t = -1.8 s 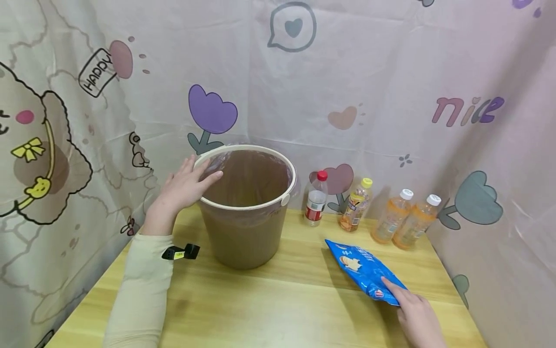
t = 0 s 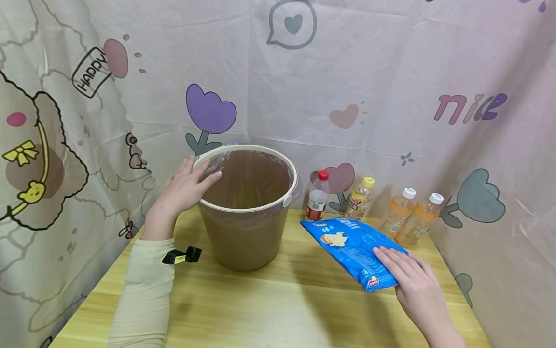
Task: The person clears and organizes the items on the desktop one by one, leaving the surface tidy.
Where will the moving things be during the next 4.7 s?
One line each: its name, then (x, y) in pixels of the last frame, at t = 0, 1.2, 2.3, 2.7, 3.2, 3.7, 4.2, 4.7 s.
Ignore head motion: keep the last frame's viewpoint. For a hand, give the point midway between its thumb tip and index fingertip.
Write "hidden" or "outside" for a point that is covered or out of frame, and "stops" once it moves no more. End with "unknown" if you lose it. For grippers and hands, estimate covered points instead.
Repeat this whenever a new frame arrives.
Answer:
blue snack bag: (355, 249) (359, 216) (310, 201) (288, 193) (267, 191) (255, 188) (263, 201) (263, 201)
right hand: (384, 263) (391, 228) (326, 207) (310, 189) (295, 189) (280, 189) (277, 194) (296, 197)

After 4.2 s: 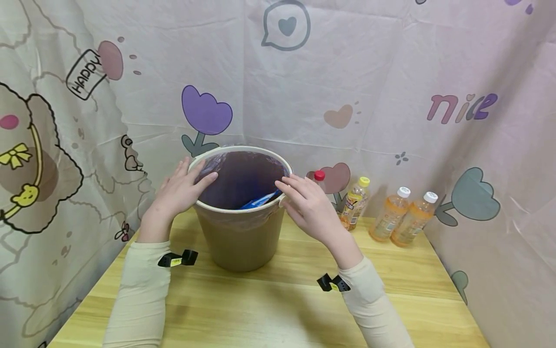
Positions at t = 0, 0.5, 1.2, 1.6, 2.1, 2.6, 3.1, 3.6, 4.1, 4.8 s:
clear bottle with red cap: (317, 183) (317, 183) (317, 183) (317, 183) (317, 183) (313, 199) (313, 200) (314, 202) (313, 200) (317, 187)
right hand: (273, 194) (291, 197) (317, 194) (317, 190) (314, 185) (311, 183) (311, 186) (311, 187) (311, 188) (314, 178)

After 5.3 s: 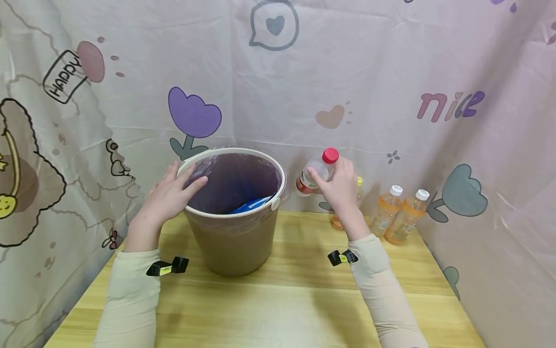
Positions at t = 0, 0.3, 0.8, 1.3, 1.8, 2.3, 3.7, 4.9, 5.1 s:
clear bottle with red cap: (314, 175) (314, 163) (310, 152) (273, 171) (259, 190) (230, 209) stops
right hand: (313, 163) (314, 154) (309, 145) (270, 167) (258, 186) (267, 194) (354, 182) (346, 195) (343, 198)

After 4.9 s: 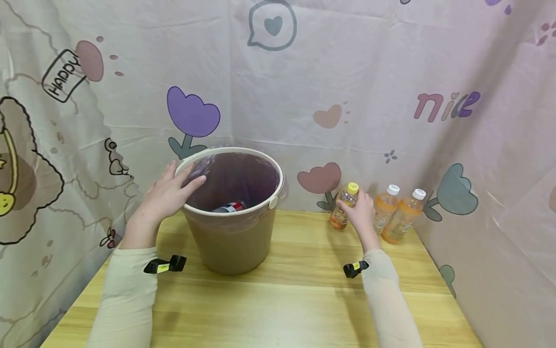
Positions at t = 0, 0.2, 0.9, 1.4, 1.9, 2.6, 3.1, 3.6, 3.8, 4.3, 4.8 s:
drink bottle with yellow cap: (344, 207) (342, 208) (329, 205) (319, 186) (300, 166) (262, 169) (256, 180) (255, 179) (254, 178) (238, 207) (238, 207)
right hand: (344, 195) (341, 198) (323, 194) (311, 178) (291, 162) (251, 168) (246, 181) (248, 184) (249, 184) (255, 181) (277, 188)

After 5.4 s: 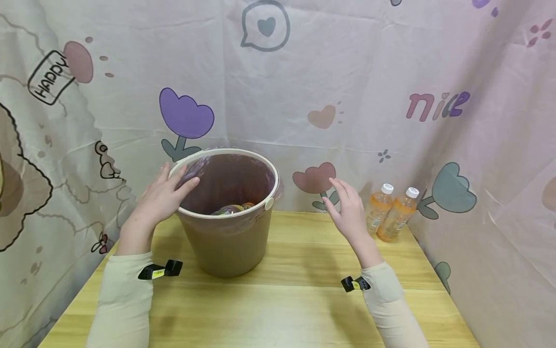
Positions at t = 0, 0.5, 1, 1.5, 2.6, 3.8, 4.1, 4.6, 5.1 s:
orange bottle with white cap: (377, 210) (377, 210) (377, 210) (374, 212) (358, 211) (340, 201) (332, 194) (319, 182) (305, 168)
right hand: (323, 189) (362, 194) (383, 199) (380, 196) (354, 201) (333, 190) (326, 185) (313, 176) (298, 159)

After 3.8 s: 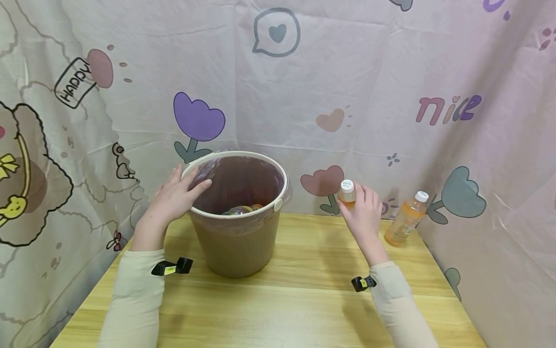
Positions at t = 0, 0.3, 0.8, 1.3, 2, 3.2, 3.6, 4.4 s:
orange bottle with white cap: (348, 202) (340, 195) (328, 183) (314, 169) (286, 156) (234, 181) (230, 181) (231, 202)
right hand: (342, 193) (334, 187) (321, 178) (307, 160) (277, 151) (221, 186) (221, 185) (250, 182)

